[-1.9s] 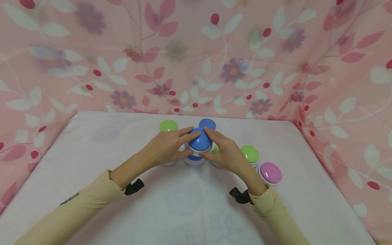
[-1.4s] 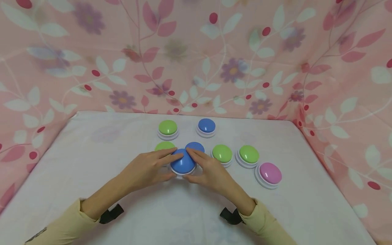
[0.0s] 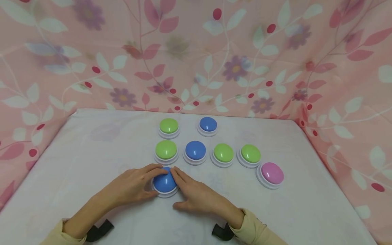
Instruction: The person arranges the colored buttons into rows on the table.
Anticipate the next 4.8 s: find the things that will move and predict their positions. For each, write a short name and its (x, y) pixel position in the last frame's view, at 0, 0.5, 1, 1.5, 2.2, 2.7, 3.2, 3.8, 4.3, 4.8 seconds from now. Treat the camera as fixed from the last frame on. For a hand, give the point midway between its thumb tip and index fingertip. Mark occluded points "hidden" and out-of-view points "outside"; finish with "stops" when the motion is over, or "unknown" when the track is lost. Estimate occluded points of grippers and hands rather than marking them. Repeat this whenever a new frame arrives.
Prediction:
left hand: (160, 185) (159, 185) (160, 185) (162, 179) (214, 166) (261, 168) (273, 172) (270, 181) stops
right hand: (170, 188) (170, 188) (170, 186) (171, 186) (217, 163) (257, 161) (281, 164) (274, 170) (272, 173) (272, 173)

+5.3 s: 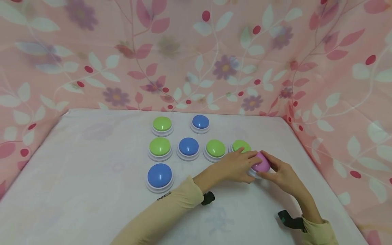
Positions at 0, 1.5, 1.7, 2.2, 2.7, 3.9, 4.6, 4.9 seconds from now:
pink push button: (260, 163) (191, 176) stops
left hand: (257, 171) (187, 186) (186, 187) (187, 187) (186, 184) (159, 116) (162, 125) (162, 125)
right hand: (259, 162) (189, 174) (189, 175) (189, 175) (191, 174) (177, 116) (163, 129) (163, 129)

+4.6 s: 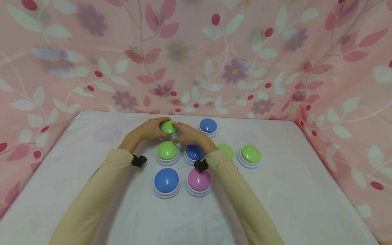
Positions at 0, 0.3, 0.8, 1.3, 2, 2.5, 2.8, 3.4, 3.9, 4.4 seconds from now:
green push button: (170, 129) (170, 128) (171, 130) (171, 124) (185, 128) (205, 143) (220, 159) (226, 178) stops
left hand: (169, 128) (169, 128) (170, 128) (170, 121) (181, 130) (200, 147) (216, 165) (223, 187) (221, 191) (221, 189)
right hand: (171, 132) (171, 132) (172, 132) (173, 126) (190, 131) (211, 148) (225, 166) (230, 182) stops

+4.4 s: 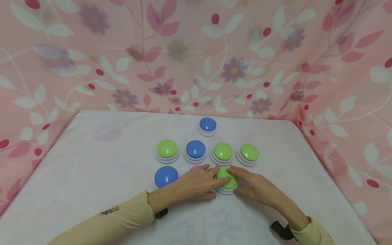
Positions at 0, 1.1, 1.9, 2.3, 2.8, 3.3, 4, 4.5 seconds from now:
blue push button: (208, 126) (208, 126) (208, 126) (207, 125) (208, 125) (208, 125) (212, 125) (225, 129)
left hand: (222, 188) (214, 158) (203, 126) (203, 125) (203, 125) (204, 125) (209, 125) (220, 131)
right hand: (230, 182) (229, 164) (218, 126) (213, 124) (210, 126) (210, 126) (215, 125) (230, 131)

